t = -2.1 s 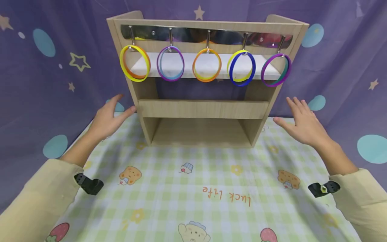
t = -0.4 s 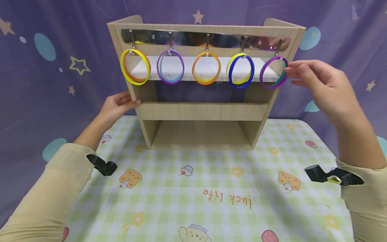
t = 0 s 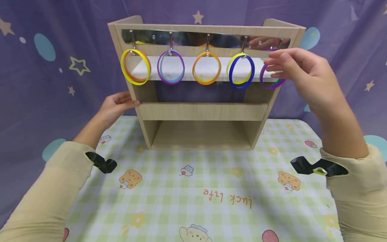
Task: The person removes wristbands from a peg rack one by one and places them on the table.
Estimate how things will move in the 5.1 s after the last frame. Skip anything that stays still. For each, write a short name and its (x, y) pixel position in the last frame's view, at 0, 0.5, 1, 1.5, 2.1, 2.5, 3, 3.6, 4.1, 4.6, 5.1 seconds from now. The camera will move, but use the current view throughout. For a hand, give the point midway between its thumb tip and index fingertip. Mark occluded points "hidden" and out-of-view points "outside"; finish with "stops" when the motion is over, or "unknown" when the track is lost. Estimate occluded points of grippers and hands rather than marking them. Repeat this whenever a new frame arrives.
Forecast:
yellow wristband: (135, 67) (135, 67) (135, 67) (135, 67) (135, 67) (135, 67) (132, 67) (128, 66) (126, 76) (130, 96) (130, 110)
right hand: (271, 58) (232, 64) (198, 72) (165, 77) (145, 75) (141, 73) (137, 69) (132, 66) (132, 73) (135, 90) (138, 107)

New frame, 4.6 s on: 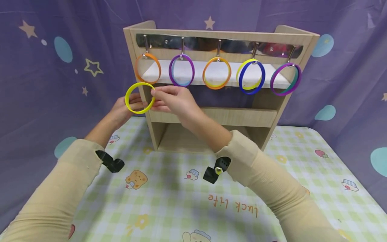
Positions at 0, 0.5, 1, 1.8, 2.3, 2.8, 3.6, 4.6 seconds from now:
yellow wristband: (140, 98) (140, 111) (144, 126) (152, 158) (154, 167) (153, 168) stops
right hand: (146, 93) (148, 108) (149, 123) (155, 153) (156, 162) stops

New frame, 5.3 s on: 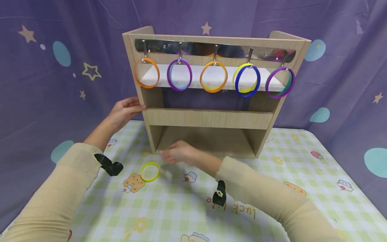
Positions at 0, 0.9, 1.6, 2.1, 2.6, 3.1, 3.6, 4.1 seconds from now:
right hand: (157, 155) (160, 122) (157, 106) (151, 91) (147, 84) (141, 78) (142, 74) (142, 73)

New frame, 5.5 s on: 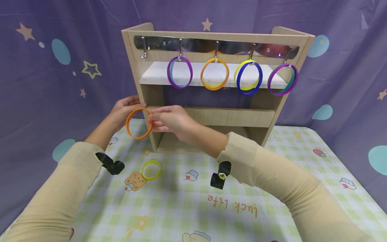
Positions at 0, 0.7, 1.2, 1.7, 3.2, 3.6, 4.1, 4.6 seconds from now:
orange wristband: (139, 124) (153, 138) (160, 146) (166, 156) (171, 170) stops
right hand: (144, 116) (156, 132) (162, 140) (167, 150) (172, 164) (172, 164) (175, 161) (177, 148)

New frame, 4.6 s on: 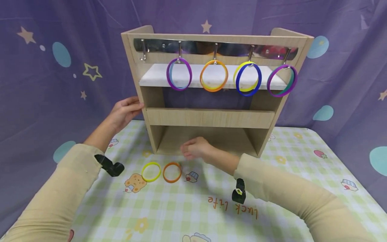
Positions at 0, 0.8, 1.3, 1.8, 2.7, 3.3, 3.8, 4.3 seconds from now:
purple wristband: (179, 74) (179, 74) (179, 74) (179, 74) (179, 74) (177, 69) (175, 88) (176, 102)
right hand: (177, 149) (182, 122) (184, 108) (184, 95) (181, 81) (182, 72) (180, 83) (180, 94)

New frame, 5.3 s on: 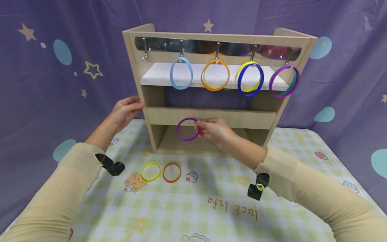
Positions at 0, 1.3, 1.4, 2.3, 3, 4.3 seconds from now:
purple wristband: (188, 129) (195, 171) (194, 172) stops
right hand: (191, 123) (197, 166) (196, 167) (196, 164) (194, 141) (187, 93)

